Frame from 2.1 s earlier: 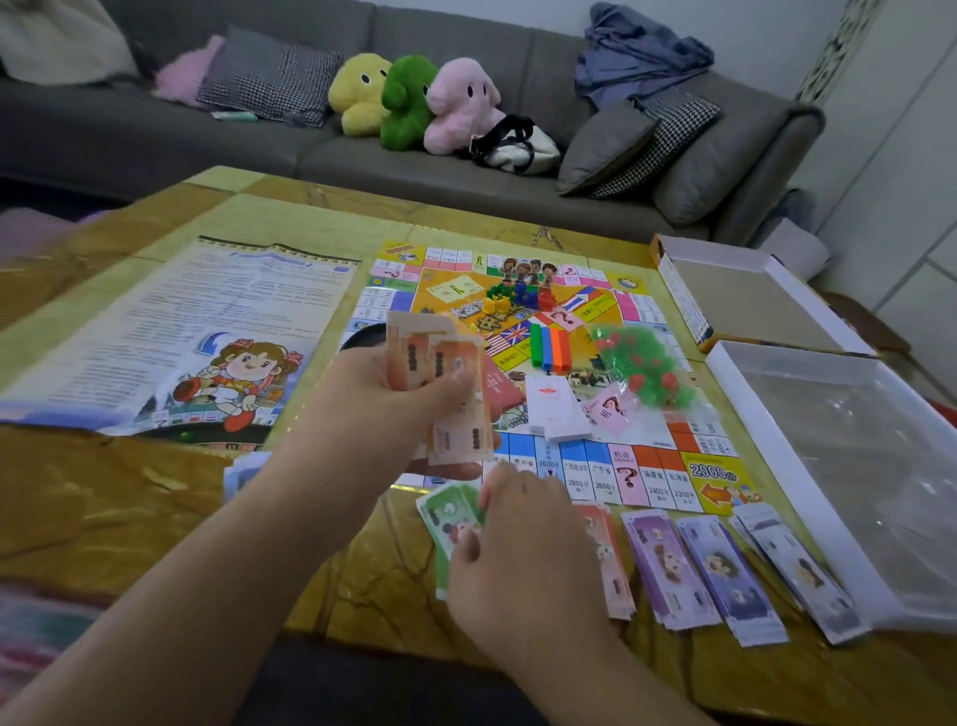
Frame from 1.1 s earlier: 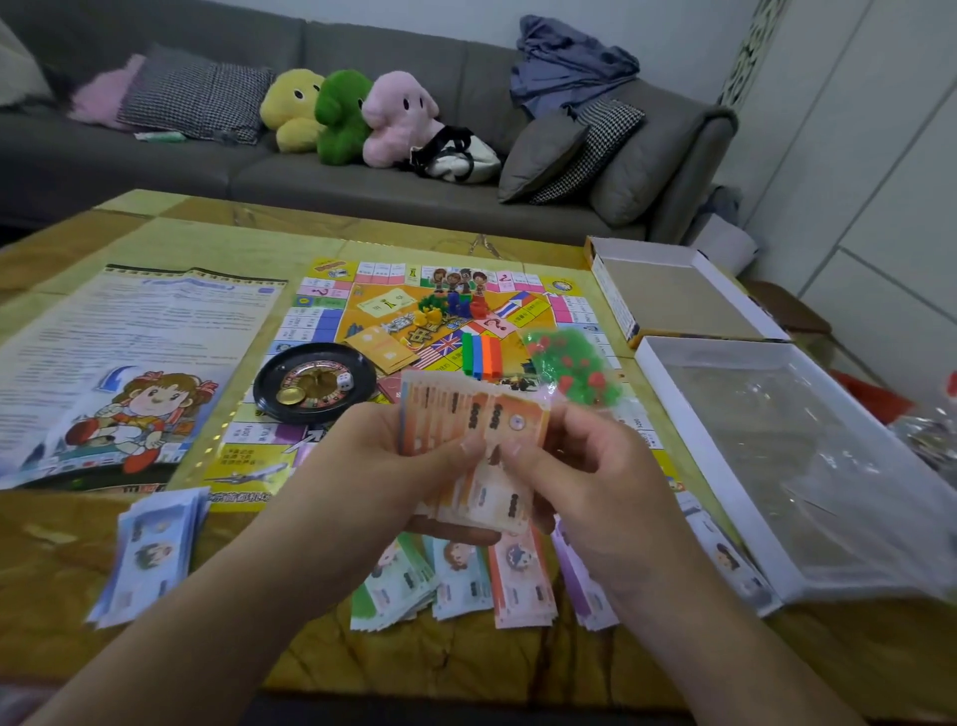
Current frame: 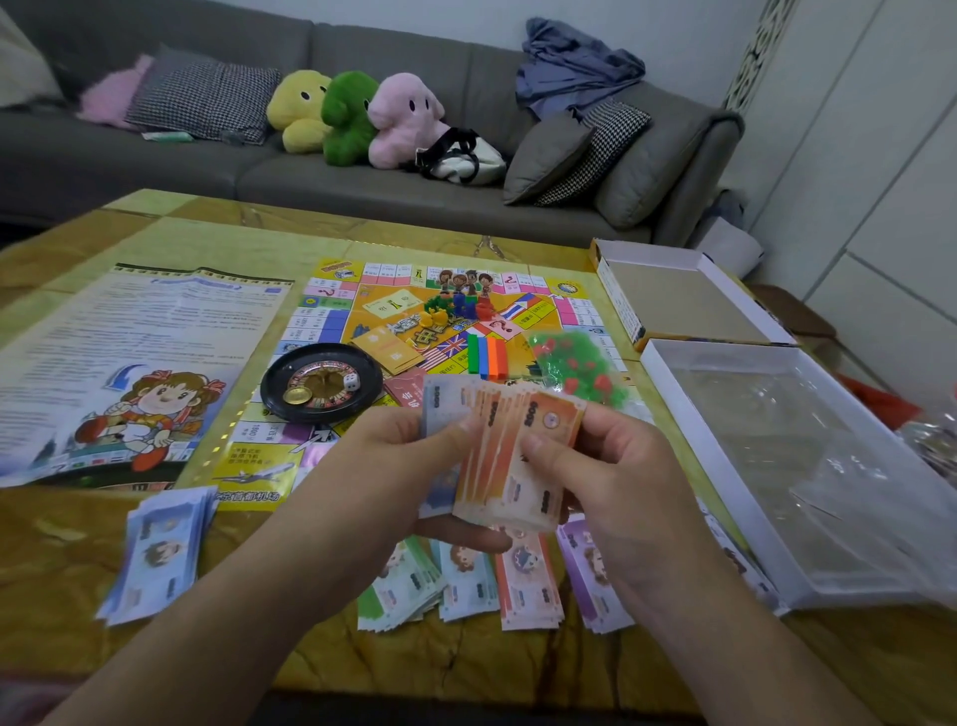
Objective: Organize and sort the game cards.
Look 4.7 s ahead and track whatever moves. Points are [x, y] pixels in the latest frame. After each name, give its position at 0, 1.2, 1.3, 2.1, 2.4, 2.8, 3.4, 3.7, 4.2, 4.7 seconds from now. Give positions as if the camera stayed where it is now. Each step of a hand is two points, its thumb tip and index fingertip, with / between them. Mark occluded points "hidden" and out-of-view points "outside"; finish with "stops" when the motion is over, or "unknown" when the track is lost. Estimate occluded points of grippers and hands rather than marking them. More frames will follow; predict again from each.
orange play money stack: [516, 455] [281, 574] [297, 570] stops
blue play banknote: [444, 442] [229, 434] [243, 432] [151, 506] [154, 543] hidden hidden hidden hidden hidden
blue play money stack: [158, 554] [158, 554] [158, 554] [158, 554] [158, 554] [203, 522] [236, 524] [224, 543] [211, 564] [209, 565]
green play money stack: [398, 587] [398, 587] [398, 587] [398, 587] [398, 587] [398, 587] [398, 587] [398, 587] [391, 569] [377, 567]
left hand: [477, 422]/[500, 440] [256, 427]/[285, 448] [258, 434]/[299, 449] [173, 500]/[124, 540] [165, 535]/[87, 559] [225, 534]/[163, 508] [262, 526]/[237, 483] [275, 543]/[250, 466] [211, 620]/[267, 461] [206, 635]/[272, 462]
right hand: [529, 435]/[519, 418] [276, 547]/[289, 496] [293, 532]/[292, 463] [296, 461]/[284, 450] [333, 460]/[316, 454] [383, 450]/[362, 444] [395, 456]/[376, 450] [395, 472]/[382, 451] [407, 604]/[334, 486] [352, 639]/[340, 479]

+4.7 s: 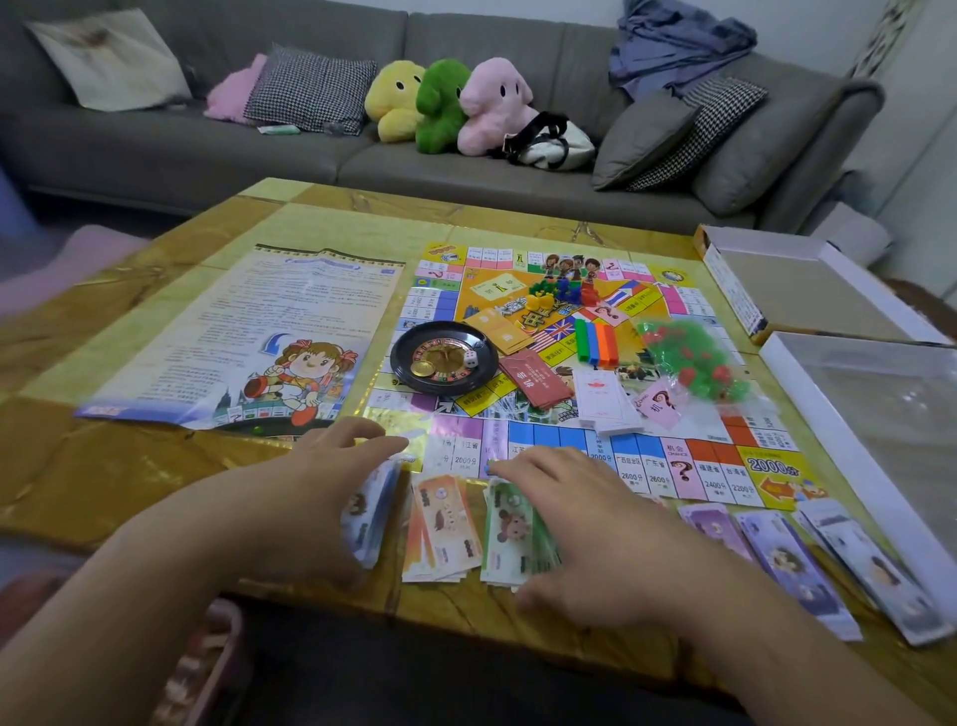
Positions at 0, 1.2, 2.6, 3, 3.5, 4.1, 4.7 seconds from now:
green play money stack: [514, 531] [534, 539] stops
left hand: [375, 571]/[420, 426] [516, 508]/[504, 511] [709, 536]/[739, 543] [719, 508]/[749, 505] [650, 464]/[670, 460] [558, 438]/[586, 450] [562, 410]/[582, 409]
right hand: [501, 592]/[482, 446] [578, 529]/[541, 513] [766, 566]/[721, 528] [920, 553]/[870, 496] outside [713, 482]/[683, 480] [577, 398]/[619, 360]

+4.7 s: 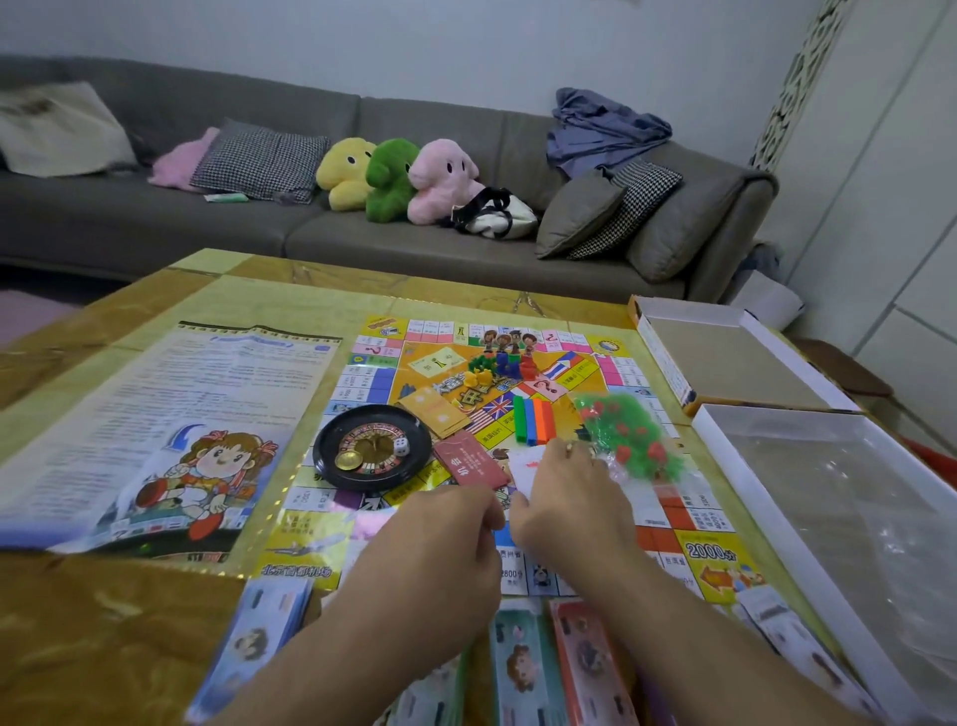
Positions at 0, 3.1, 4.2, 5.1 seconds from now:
yellow card deck: [434, 412] [435, 393] [424, 359] [436, 359]
red card deck: [470, 461] [470, 461] [470, 461] [491, 448]
left hand: [485, 516]/[507, 513] [406, 364]/[418, 371] [388, 411]/[400, 385] [471, 437]/[465, 425]
right hand: [511, 488]/[553, 444] [451, 386]/[448, 369] [451, 348]/[439, 358] [481, 445]/[479, 401]

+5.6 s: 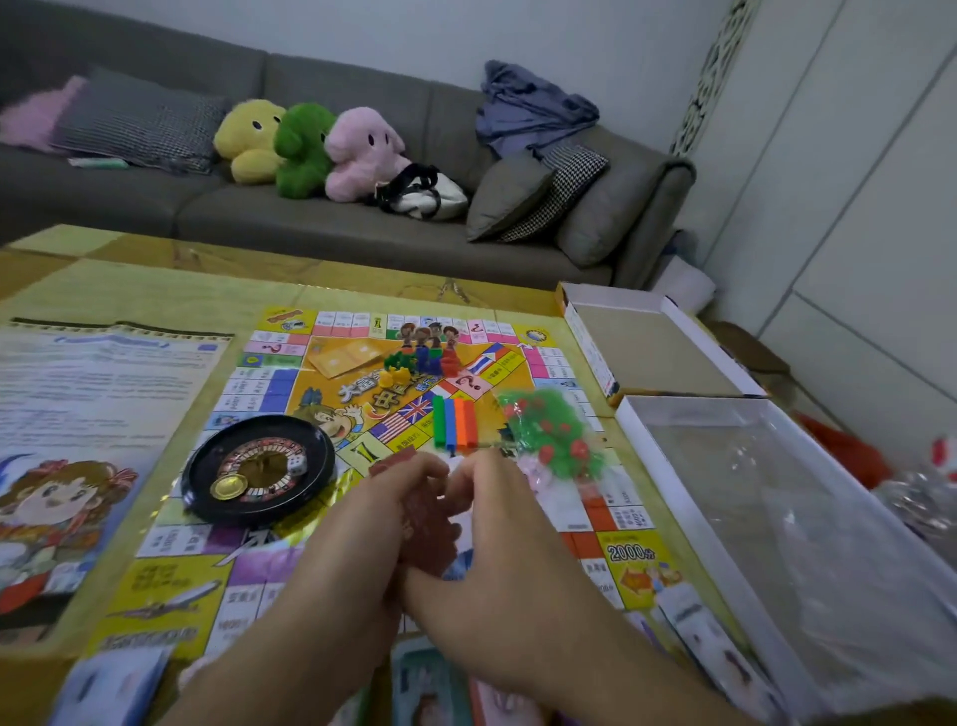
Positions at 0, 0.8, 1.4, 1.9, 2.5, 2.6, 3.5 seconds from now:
red card deck: [425, 524] [478, 499] [477, 482] [510, 481] [501, 484] [515, 479] [518, 486]
bag of green and red game houses: [550, 434] [550, 434] [541, 404] [691, 439] [721, 465] stops
left hand: [440, 500]/[439, 516] [451, 491]/[461, 493] [446, 479]/[452, 485] [469, 481]/[480, 486] [469, 485]/[483, 486] [482, 492]/[496, 490] [401, 462]/[420, 452]
right hand: [392, 571]/[440, 502] [486, 539]/[486, 508] [556, 427]/[560, 416] [699, 446]/[718, 435] [537, 484]/[534, 467] [554, 476]/[548, 462] [530, 465]/[532, 446]

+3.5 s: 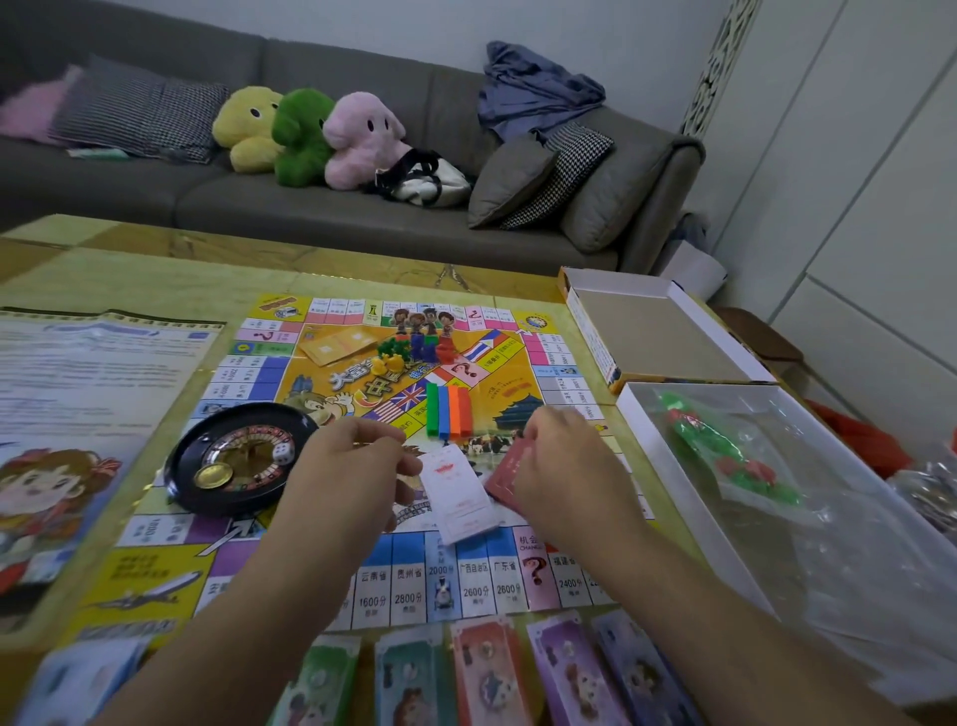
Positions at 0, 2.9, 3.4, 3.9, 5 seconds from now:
red card deck: [511, 475] [530, 466] stops
white card deck: [458, 493] [413, 501] [417, 504] [380, 468] [312, 396]
right hand: [523, 453]/[526, 433] [392, 570]/[419, 489] [378, 570]/[422, 497] [346, 536]/[362, 475] [325, 409]/[289, 398]

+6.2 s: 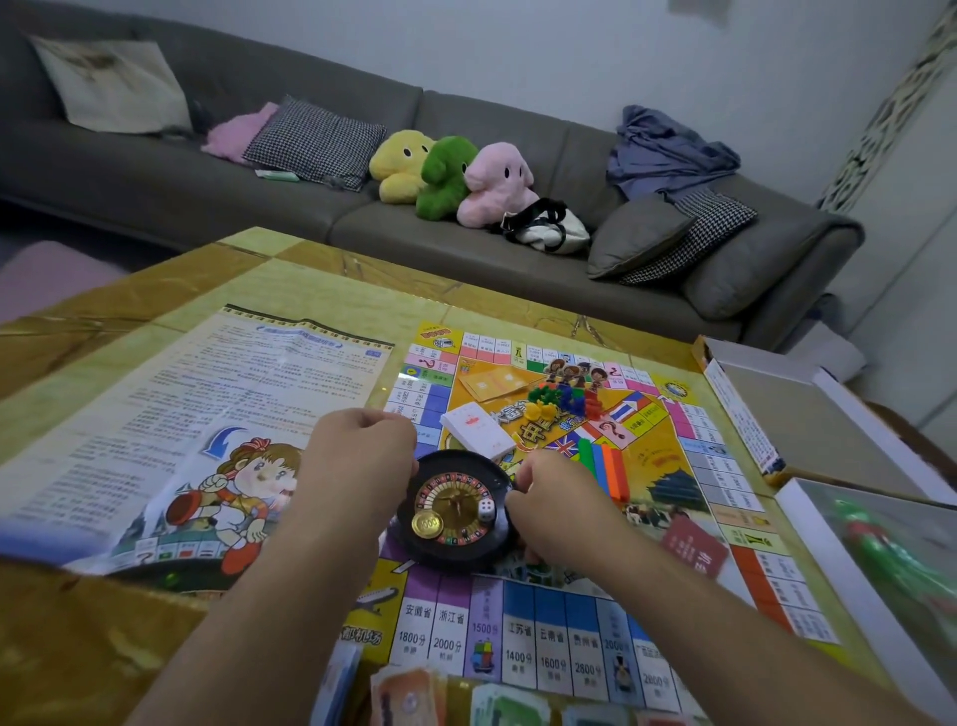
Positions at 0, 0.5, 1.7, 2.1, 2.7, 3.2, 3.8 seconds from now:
black toy roulette wheel: [456, 509] [557, 543] [603, 556] stops
small white die: [487, 509] [487, 509] [660, 567] [651, 561] [702, 583] hidden hidden
left hand: [398, 433]/[414, 420] [452, 457]/[472, 456] [582, 562]/[559, 545] [592, 528]/[586, 527] [656, 581]/[652, 579] [751, 645]/[750, 643] [749, 650]/[779, 645]
right hand: [522, 501]/[527, 501] [615, 526]/[619, 536] [628, 569]/[626, 541] [621, 551]/[621, 540] [659, 580]/[653, 572] [784, 669]/[744, 638] [858, 662]/[854, 642]

